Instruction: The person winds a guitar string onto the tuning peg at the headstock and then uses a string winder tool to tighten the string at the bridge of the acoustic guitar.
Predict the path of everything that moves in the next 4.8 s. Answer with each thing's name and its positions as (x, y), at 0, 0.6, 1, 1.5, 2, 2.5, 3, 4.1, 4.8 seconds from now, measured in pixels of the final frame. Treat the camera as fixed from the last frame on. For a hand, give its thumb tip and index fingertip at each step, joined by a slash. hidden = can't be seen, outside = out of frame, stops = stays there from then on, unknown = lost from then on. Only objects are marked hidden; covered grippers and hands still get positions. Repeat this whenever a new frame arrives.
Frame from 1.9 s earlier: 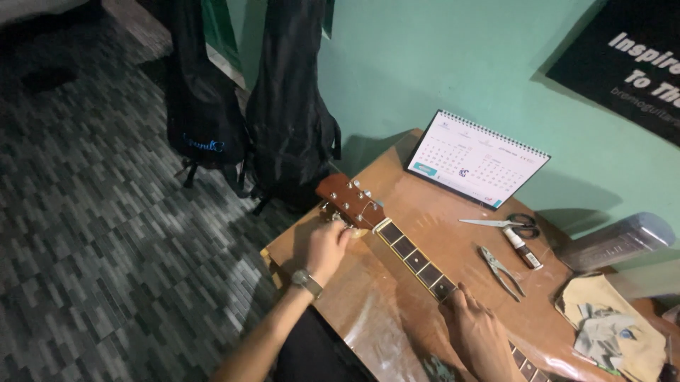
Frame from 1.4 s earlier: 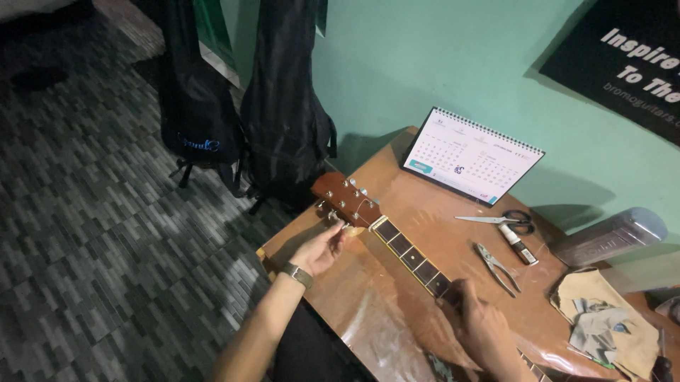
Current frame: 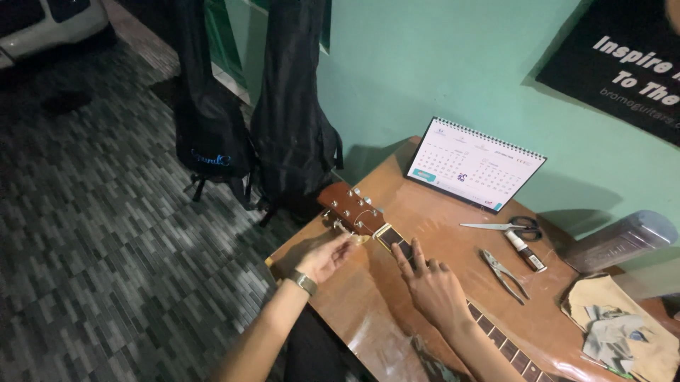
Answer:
left hand: (348, 238)/(352, 238) (351, 239)/(347, 241) (344, 231)/(348, 235) (351, 233)/(354, 240) (349, 229)/(352, 241) (351, 232)/(344, 256) (347, 227)/(351, 252) (354, 236)/(349, 243) (345, 224)/(353, 247)

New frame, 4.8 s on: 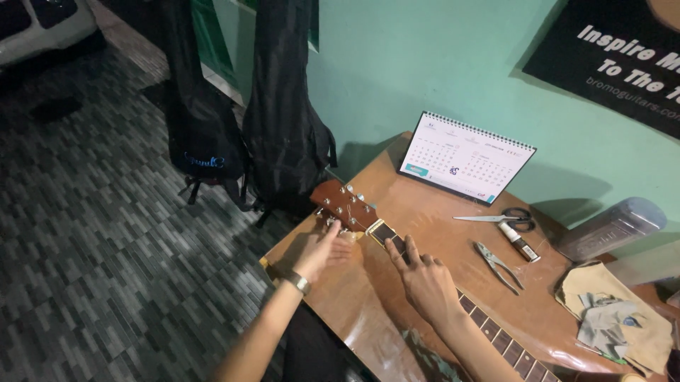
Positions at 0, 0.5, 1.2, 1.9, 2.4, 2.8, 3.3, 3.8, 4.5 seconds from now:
left hand: (339, 222)/(349, 244) (343, 224)/(352, 236) (347, 233)/(340, 234) (338, 222)/(343, 251) (340, 226)/(353, 247) (337, 228)/(345, 249) (338, 226)/(342, 238) (340, 225)/(349, 234) (347, 234)/(339, 241)

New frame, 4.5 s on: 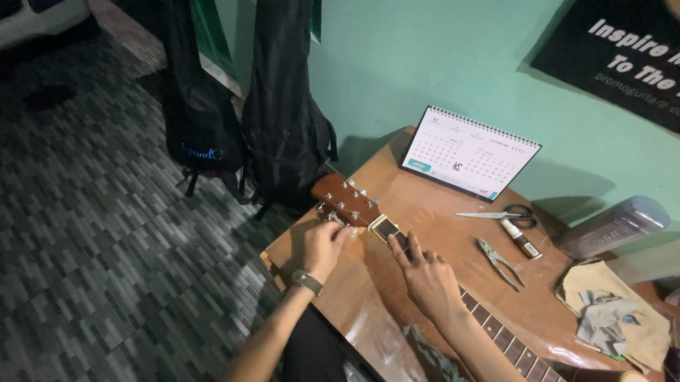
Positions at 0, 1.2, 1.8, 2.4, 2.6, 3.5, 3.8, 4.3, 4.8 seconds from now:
thin metal guitar string: (356, 214) (357, 215) (357, 216) (357, 216) (358, 217) (355, 214) (354, 215) (361, 228) (360, 232)
left hand: (349, 229)/(341, 236) (348, 231)/(343, 240) (349, 231)/(342, 231) (349, 228)/(340, 239) (348, 231)/(343, 233) (349, 219)/(349, 211) (350, 214)/(354, 210) (352, 219)/(357, 213) (351, 213)/(352, 212)
right hand: (423, 274)/(391, 237) (421, 273)/(391, 236) (419, 271)/(391, 237) (420, 268)/(390, 237) (387, 256)/(390, 230) (361, 213)/(364, 208) (362, 222)/(357, 218) (366, 258)/(367, 256) (364, 262)/(365, 254)

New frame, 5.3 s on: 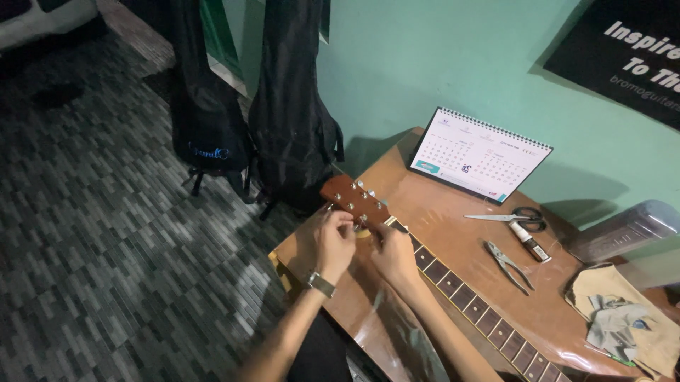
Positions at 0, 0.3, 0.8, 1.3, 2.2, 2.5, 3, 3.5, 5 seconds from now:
thin metal guitar string: (363, 228) (366, 235) (374, 228) (370, 231) (366, 234) (366, 233) (360, 219) (364, 214) (366, 210)
left hand: (350, 224)/(351, 221) (363, 232)/(361, 231) (368, 229)/(372, 225) (364, 237)/(364, 231) (363, 240)/(362, 238) (364, 242)/(363, 240) (348, 215)/(352, 206) (358, 211)/(361, 211) (362, 210)/(366, 203)
right hand: (371, 239)/(367, 233) (378, 251)/(364, 240) (370, 249)/(376, 236) (378, 236)/(379, 218) (370, 232)/(373, 229) (370, 233)/(376, 234) (369, 228)/(376, 230) (369, 225)/(367, 220) (372, 222)/(368, 219)

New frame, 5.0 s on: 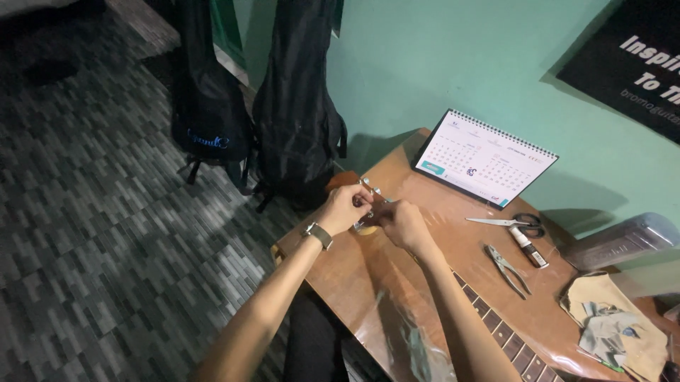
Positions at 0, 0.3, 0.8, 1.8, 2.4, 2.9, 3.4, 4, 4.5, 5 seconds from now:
thin metal guitar string: (372, 209) (375, 209) (373, 207) (370, 206) (370, 207) (381, 201) (381, 217) (459, 299) (520, 352) (530, 368)
left hand: (368, 208)/(372, 202) (368, 203)/(370, 200) (368, 206)/(372, 201) (368, 195)/(369, 193) (368, 204)/(365, 199) (379, 188)/(377, 186) (372, 228)/(374, 224) (448, 299)/(448, 296) (518, 363)/(520, 351) (510, 359)/(515, 369)
right hand: (378, 221)/(373, 218) (375, 222)/(374, 216) (374, 221)/(372, 217) (377, 223)/(376, 215) (375, 223)/(374, 214) (381, 217)/(379, 212) (386, 219)/(384, 214) (465, 301)/(463, 311) (532, 374)/(521, 370) outside/(531, 380)

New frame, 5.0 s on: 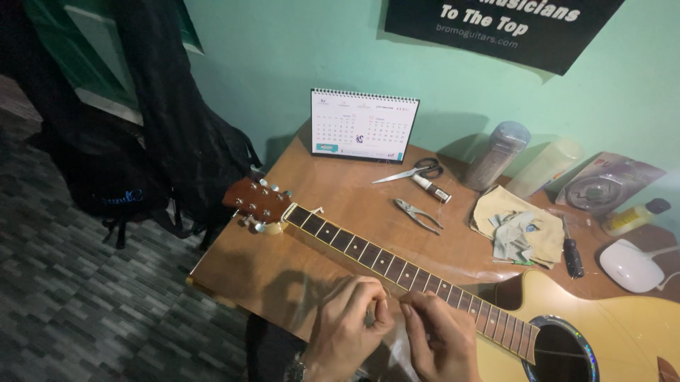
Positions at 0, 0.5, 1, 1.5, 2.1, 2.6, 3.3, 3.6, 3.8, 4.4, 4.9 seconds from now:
thin metal guitar string: (394, 297) (378, 310) (383, 303) (397, 301) (415, 305) (400, 312) (396, 314) (402, 315) (406, 316) (398, 345) (392, 339)
left hand: (377, 296)/(378, 303) (369, 316)/(370, 312) (369, 301)/(373, 302) (375, 297)/(376, 301) (394, 307)/(392, 324) (367, 297)/(334, 331) (405, 340)/(354, 354) (396, 333)/(385, 352) (392, 318)/(405, 313) (388, 348)/(390, 359) (385, 341)/(386, 341)
right hand: (406, 307)/(400, 307) (385, 332)/(378, 310) (397, 321)/(394, 312) (414, 312)/(414, 304) (442, 306)/(437, 303) (433, 341)/(428, 343) (422, 331)/(406, 309) (419, 324)/(399, 307) (412, 320)/(400, 301) (405, 339)/(388, 290) (400, 345)/(402, 349)

